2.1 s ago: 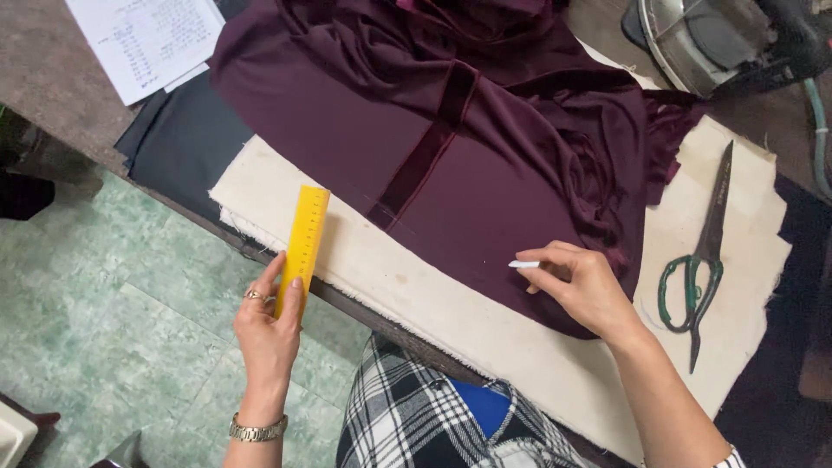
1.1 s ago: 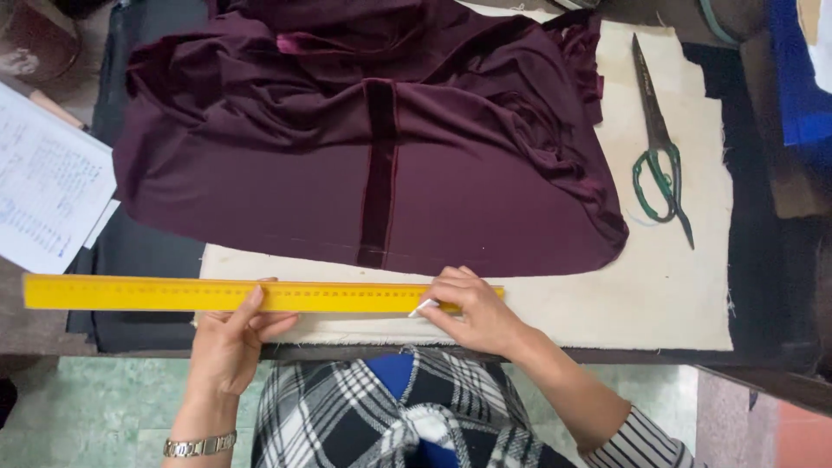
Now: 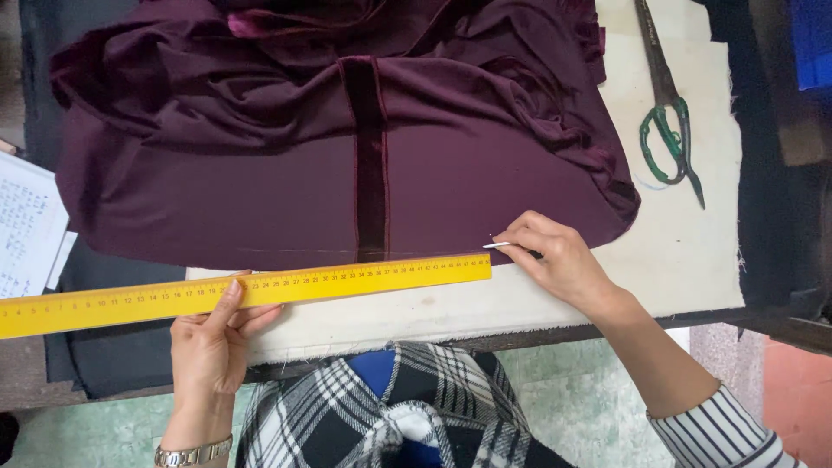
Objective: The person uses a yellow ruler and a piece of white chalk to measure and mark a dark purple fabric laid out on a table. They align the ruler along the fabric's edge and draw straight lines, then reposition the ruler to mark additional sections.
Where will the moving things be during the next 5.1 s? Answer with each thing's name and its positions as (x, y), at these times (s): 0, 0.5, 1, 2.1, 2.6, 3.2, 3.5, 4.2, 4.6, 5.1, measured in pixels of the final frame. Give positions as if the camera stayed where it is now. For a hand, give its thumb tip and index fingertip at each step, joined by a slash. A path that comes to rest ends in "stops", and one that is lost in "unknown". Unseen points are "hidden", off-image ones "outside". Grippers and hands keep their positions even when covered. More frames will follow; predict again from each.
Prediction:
yellow ruler: (221, 294) (222, 292) (221, 288) (215, 285) (213, 277) (206, 274) (210, 273) (209, 268) (212, 265) (87, 302)
white tailor's chalk: (495, 244) (493, 246) (487, 250) (446, 253) (400, 253) (374, 252) (360, 252) (340, 251) (318, 249) (335, 180)
left hand: (240, 287)/(247, 284) (239, 283)/(250, 281) (240, 277)/(249, 280) (241, 275)/(249, 270) (241, 270)/(250, 268) (244, 264)/(250, 263) (241, 262)/(248, 263) (237, 259)/(244, 260) (237, 256)/(243, 259) (116, 288)/(104, 328)
right hand: (504, 247)/(494, 239) (501, 250)/(490, 242) (493, 254)/(486, 247) (451, 256)/(447, 254) (405, 257)/(401, 255) (381, 254)/(376, 255) (366, 255)/(363, 254) (346, 253)/(341, 252) (325, 253)/(319, 252) (337, 176)/(332, 180)

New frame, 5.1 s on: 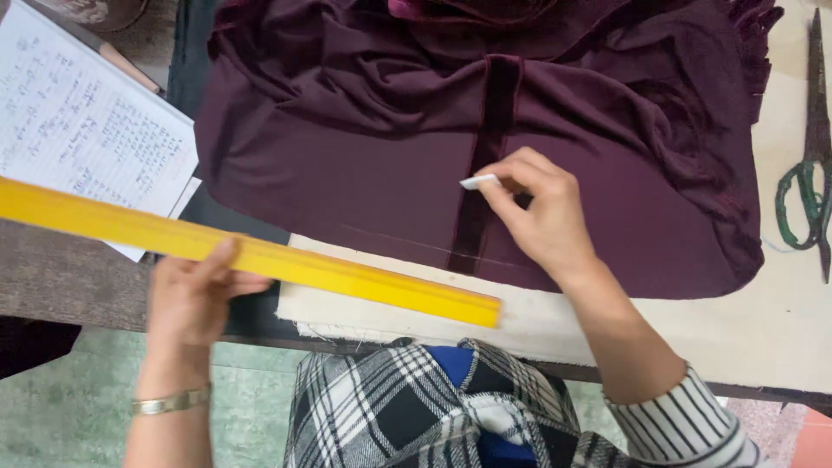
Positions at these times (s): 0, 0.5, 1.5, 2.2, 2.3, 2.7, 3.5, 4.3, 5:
yellow ruler: (214, 250) (158, 213) (133, 190) (88, 198) (20, 211) (88, 207) (167, 112) stops
white tailor's chalk: (477, 182) (442, 240) (402, 237) (339, 191) (414, 168) (561, 252) (529, 306) (547, 268) outside
dark purple garment: (487, 133) (487, 133) (487, 133) (487, 133) (487, 133) (487, 133) (487, 133) (542, 99) (541, 63)
left hand: (239, 242)/(224, 277) (169, 209)/(179, 209) (172, 192)/(183, 194) (118, 201)/(89, 236) (38, 205)/(44, 245) (122, 196)/(123, 200) (321, 218)/(326, 197) (480, 257)/(496, 254) (367, 115)/(379, 99)
right hand: (480, 179)/(474, 182) (444, 241)/(442, 236) (411, 236)/(400, 234) (340, 190)/(340, 192) (416, 170)/(416, 169) (564, 257)/(567, 254) (530, 312)/(529, 300) (547, 274)/(541, 266) outside

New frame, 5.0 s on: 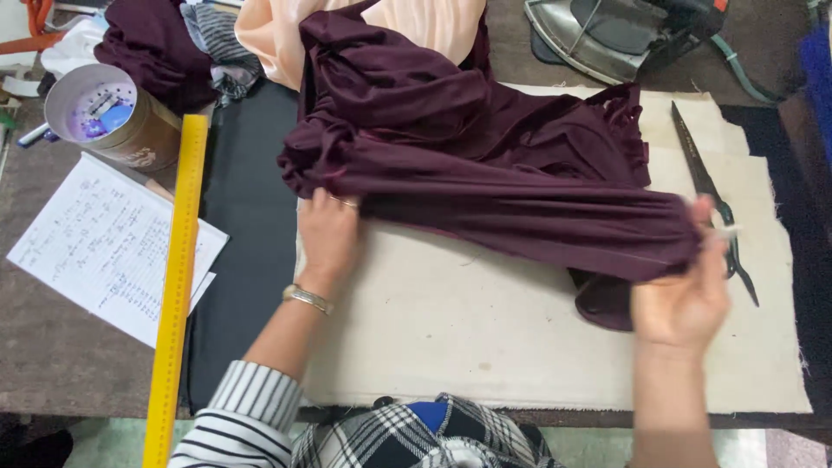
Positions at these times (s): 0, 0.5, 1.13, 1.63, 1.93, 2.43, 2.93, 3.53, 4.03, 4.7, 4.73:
white tailor's chalk: (723, 233) outside (763, 158) outside (647, 218) (654, 224) (633, 289) (644, 200) (623, 164) (627, 243) (616, 247)
dark purple garment: (468, 162) (497, 138) (507, 135) (499, 50) (443, 121) (451, 115) (435, 170) (436, 169) (426, 163) (436, 172) (436, 172)
left hand: (346, 211)/(354, 198) (308, 180)/(312, 168) (352, 128)/(357, 108) (218, 22)/outside (266, 203)/(297, 182) (269, 231)/(302, 207) (262, 281)/(277, 266) (335, 184)/(330, 172) (311, 135)/(308, 132) (255, 204)/(237, 222) (263, 210)/(238, 218)
right hand: (718, 239)/(707, 209) outside (762, 162)/(763, 157) outside (649, 222)/(651, 224) (657, 229)/(649, 229) (637, 292)/(635, 300) (647, 201)/(645, 195) (627, 163)/(627, 170) (632, 245)/(633, 249) (621, 248)/(623, 252)

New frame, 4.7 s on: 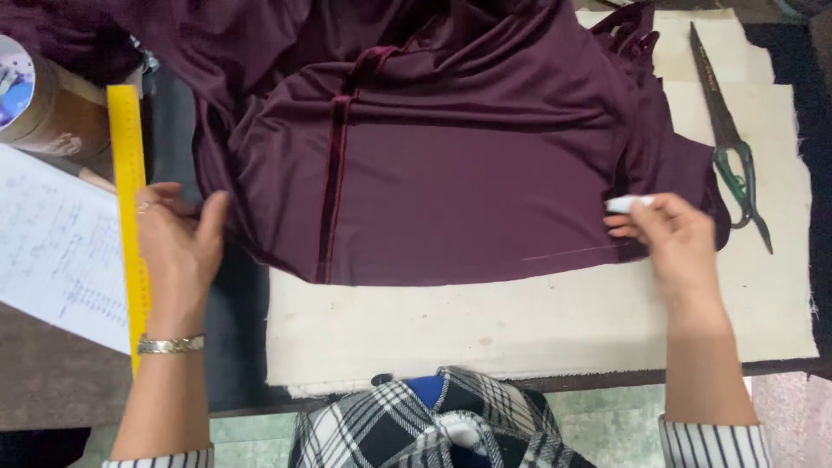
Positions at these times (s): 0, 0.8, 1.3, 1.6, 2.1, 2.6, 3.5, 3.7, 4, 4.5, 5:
white tailor's chalk: (628, 204) (596, 206) (612, 209) (617, 213) (618, 211) (573, 210) (506, 241) (502, 237) (618, 217) (518, 249) (622, 218)
left hand: (218, 195)/(190, 206) (118, 184)/(115, 186) (202, 185)/(176, 169) (192, 172)/(177, 167) (165, 167)/(154, 159) (377, 260)/(382, 208) (475, 351)/(490, 300) (444, 291)/(450, 247) (338, 242)/(323, 188) (476, 322)/(497, 274) (350, 248)/(335, 197)
right hand: (634, 204)/(636, 209) (598, 206)/(602, 211) (615, 208)/(619, 218) (621, 213)/(625, 221) (621, 209)/(624, 218) (577, 210)/(577, 213) (513, 239)/(510, 237) (507, 238)/(504, 238) (616, 216)/(613, 219) (523, 247)/(522, 247) (622, 217)/(621, 221)

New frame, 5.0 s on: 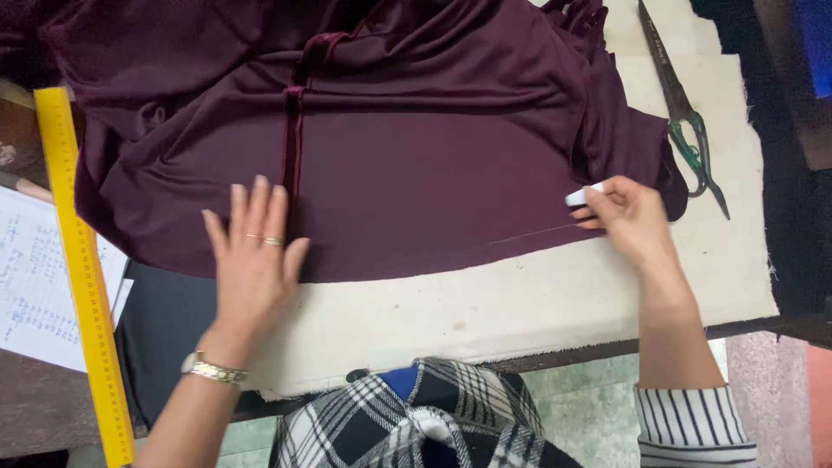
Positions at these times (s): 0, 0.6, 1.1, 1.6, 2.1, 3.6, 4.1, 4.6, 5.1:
yellow ruler: (85, 273) (85, 273) (72, 284) (270, 380) (428, 400) (505, 364) (494, 363) (481, 383) (480, 386)
white tailor's chalk: (582, 195) (476, 247) (532, 214) (448, 259) (518, 234) (500, 232) (506, 231) (485, 230) (469, 242)
left hand: (310, 243)/(289, 192) (249, 247)/(231, 202) (93, 278)/(64, 285) (278, 373)/(278, 392) (438, 364)/(411, 345) (503, 309)/(475, 291) (493, 315)/(466, 298) (476, 318)/(455, 300) (474, 318)/(456, 300)
right hand: (582, 195)/(582, 198) (481, 249)/(478, 248) (539, 211)/(538, 215) (454, 255)/(445, 247) (520, 240)/(520, 243) (499, 228)/(498, 234) (503, 230)/(504, 234) (489, 227)/(478, 225) (471, 238)/(462, 241)

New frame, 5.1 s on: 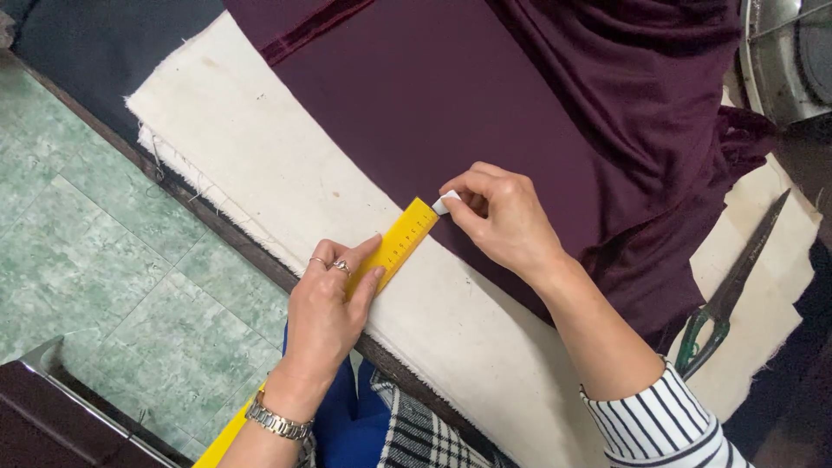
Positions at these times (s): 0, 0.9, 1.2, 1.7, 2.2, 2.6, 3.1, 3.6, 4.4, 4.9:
yellow ruler: (316, 325) (281, 308) (280, 308) (264, 295) (251, 295) (253, 294) (217, 279) (213, 278) (178, 265) (175, 264)
white tailor's chalk: (446, 202) (432, 183) (424, 179) (446, 175) (403, 158) (406, 171) (386, 136) (371, 133) (362, 114) (344, 110)
left hand: (377, 269)/(379, 239) (355, 246)/(357, 218) (354, 246)/(356, 217) (329, 229)/(330, 200) (329, 223)/(331, 197) (327, 224)/(331, 197) (302, 200)/(309, 174) (299, 201)/(306, 174) (274, 177)/(280, 152) (269, 178)/(277, 154)
right hand: (451, 201)/(441, 194) (439, 183)/(429, 175) (430, 178)/(419, 171) (450, 176)/(441, 170) (410, 158)/(400, 149) (410, 161)/(403, 163) (393, 136)/(383, 128) (378, 132)/(367, 124) (371, 114)/(359, 108) (351, 108)/(341, 102)

